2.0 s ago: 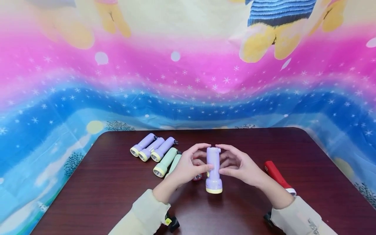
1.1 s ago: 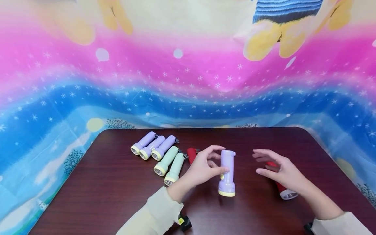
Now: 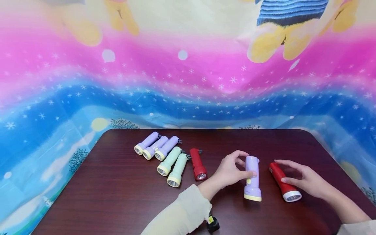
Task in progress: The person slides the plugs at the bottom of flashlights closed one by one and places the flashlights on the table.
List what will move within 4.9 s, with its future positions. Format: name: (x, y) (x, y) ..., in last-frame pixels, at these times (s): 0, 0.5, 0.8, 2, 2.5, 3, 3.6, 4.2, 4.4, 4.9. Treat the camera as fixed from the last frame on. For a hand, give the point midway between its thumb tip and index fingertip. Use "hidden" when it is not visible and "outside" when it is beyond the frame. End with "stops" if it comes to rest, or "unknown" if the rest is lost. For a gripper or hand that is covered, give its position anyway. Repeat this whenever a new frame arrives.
purple flashlight with yellow rim: (253, 178) (258, 181) (261, 183) (267, 183) stops
left hand: (255, 166) (260, 169) (263, 171) (270, 172) (268, 171) (269, 172) (256, 166) (221, 154) (209, 152) (201, 156)
right hand: (282, 171) (281, 172) (282, 172) (281, 173) (281, 172) (281, 172) (274, 174) (272, 175) stops

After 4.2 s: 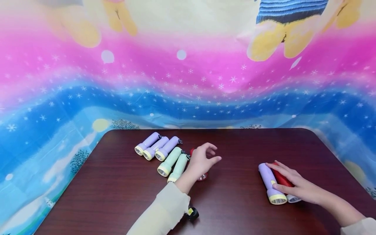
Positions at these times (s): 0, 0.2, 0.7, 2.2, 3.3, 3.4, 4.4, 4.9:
all-red flashlight: (199, 166) (199, 166) (199, 165) (202, 165) (201, 162) (200, 162) (196, 155) (199, 155)
left hand: (221, 154) (209, 153) (201, 157) (206, 156) (204, 154) (203, 153) (199, 146) (200, 146)

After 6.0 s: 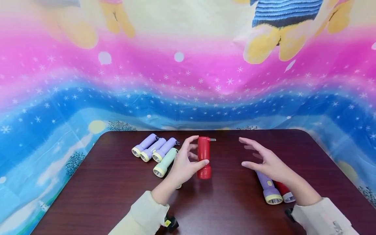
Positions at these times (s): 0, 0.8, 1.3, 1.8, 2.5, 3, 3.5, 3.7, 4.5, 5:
all-red flashlight: (204, 157) (208, 160) (210, 161) (211, 162) (213, 162) (213, 163) stops
left hand: (205, 148) (210, 150) (211, 152) (211, 153) (213, 152) (213, 153) (214, 153) stops
right hand: (244, 150) (225, 151) (218, 153) (218, 154) (219, 154) (219, 154) stops

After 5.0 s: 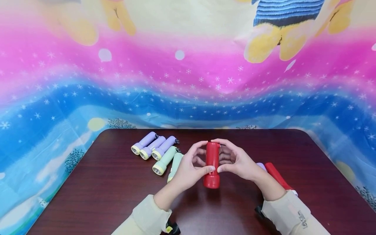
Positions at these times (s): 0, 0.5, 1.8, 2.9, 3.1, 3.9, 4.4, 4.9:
all-red flashlight: (212, 164) (213, 166) (211, 171) (218, 174) (220, 175) (232, 182) (237, 182) (240, 184)
left hand: (213, 154) (214, 156) (212, 160) (221, 165) (224, 166) (238, 173) (242, 173) (246, 175)
right hand: (217, 155) (216, 157) (223, 160) (258, 164) (260, 166) (266, 175) (263, 178) (263, 179)

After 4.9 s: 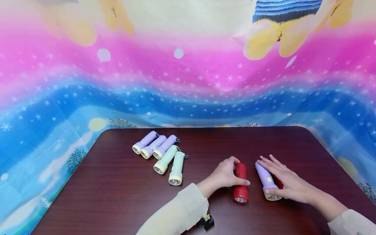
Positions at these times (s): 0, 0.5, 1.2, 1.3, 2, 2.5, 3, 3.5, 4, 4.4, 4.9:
all-red flashlight: (241, 182) (246, 180) (250, 179) stops
left hand: (247, 173) (253, 171) (256, 169) (256, 169) (254, 168) (245, 167) (218, 157) (191, 152) (180, 156) (182, 158) (185, 161)

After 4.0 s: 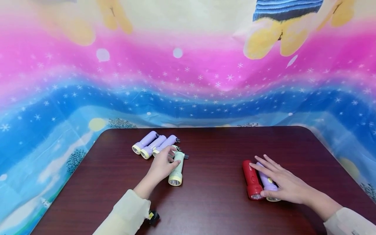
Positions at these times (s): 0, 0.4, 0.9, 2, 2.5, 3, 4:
mint green flashlight with yellow rim: (177, 168) (179, 168) (180, 169) (182, 165) (183, 162) (180, 161) (188, 159)
left hand: (180, 156) (182, 158) (185, 161) (187, 159) (187, 156) (184, 154) (192, 151)

